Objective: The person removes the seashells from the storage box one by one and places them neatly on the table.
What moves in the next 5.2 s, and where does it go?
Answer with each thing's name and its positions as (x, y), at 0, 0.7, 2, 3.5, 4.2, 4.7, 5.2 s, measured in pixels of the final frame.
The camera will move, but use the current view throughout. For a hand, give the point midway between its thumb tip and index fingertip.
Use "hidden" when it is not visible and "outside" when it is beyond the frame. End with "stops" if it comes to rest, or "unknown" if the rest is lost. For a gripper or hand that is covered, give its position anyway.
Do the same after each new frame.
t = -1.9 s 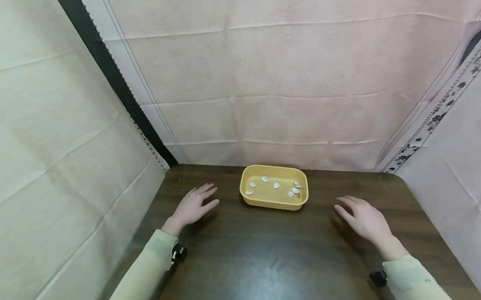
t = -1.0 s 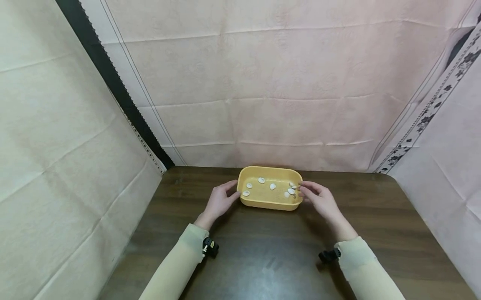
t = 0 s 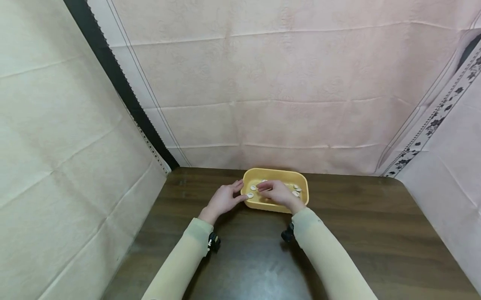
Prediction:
small white seashell: (250, 196) (250, 196) (251, 193) (258, 223) (256, 223) stops
right hand: (257, 190) (250, 195) (248, 195) (256, 225) (254, 227) stops

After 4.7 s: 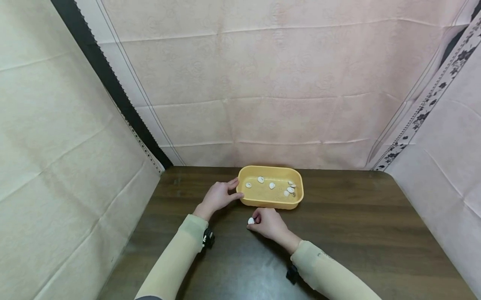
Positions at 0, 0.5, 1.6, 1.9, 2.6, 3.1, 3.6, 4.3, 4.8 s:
small white seashell: (286, 193) (286, 193) hidden hidden (279, 193) (277, 191) (276, 190) (271, 185) (270, 189)
right hand: (249, 224) (248, 224) (269, 189) (275, 183) (276, 191) (274, 191) (273, 191) (269, 185) (267, 189)

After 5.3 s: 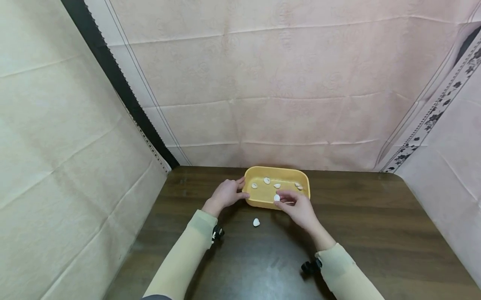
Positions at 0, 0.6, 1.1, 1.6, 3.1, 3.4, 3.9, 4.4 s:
small white seashell: (277, 197) (271, 219) (267, 226) (266, 224) stops
right hand: (273, 199) (269, 219) (264, 227) (263, 225) stops

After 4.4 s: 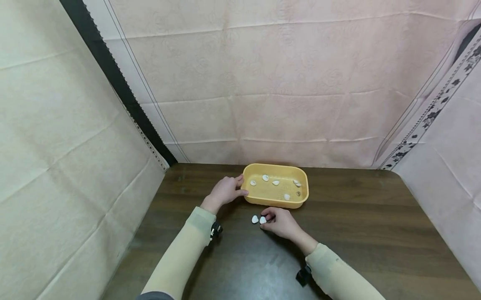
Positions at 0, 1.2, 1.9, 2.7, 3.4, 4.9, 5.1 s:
right hand: (259, 221) (263, 221) (273, 217) (272, 180) (263, 174) (259, 182) (259, 180)

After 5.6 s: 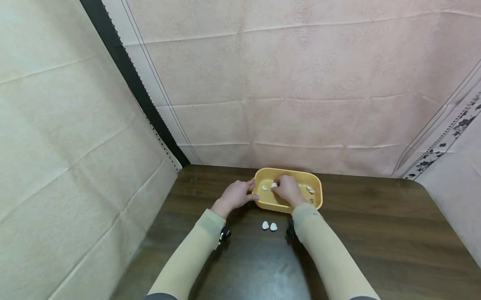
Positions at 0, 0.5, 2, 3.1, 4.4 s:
small white seashell: (274, 185) (274, 185) (280, 209) (284, 229) (283, 227)
right hand: (271, 187) (271, 185) (277, 210) (281, 230) (279, 229)

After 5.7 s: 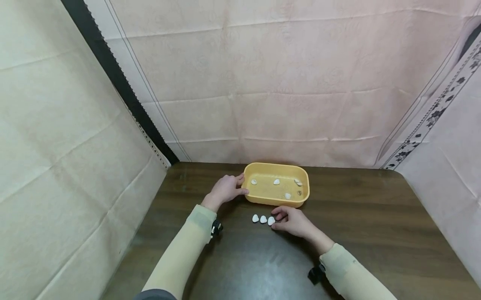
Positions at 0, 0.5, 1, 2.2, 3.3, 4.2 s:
right hand: (270, 220) (274, 220) (280, 216) (278, 188) (277, 193) (275, 191)

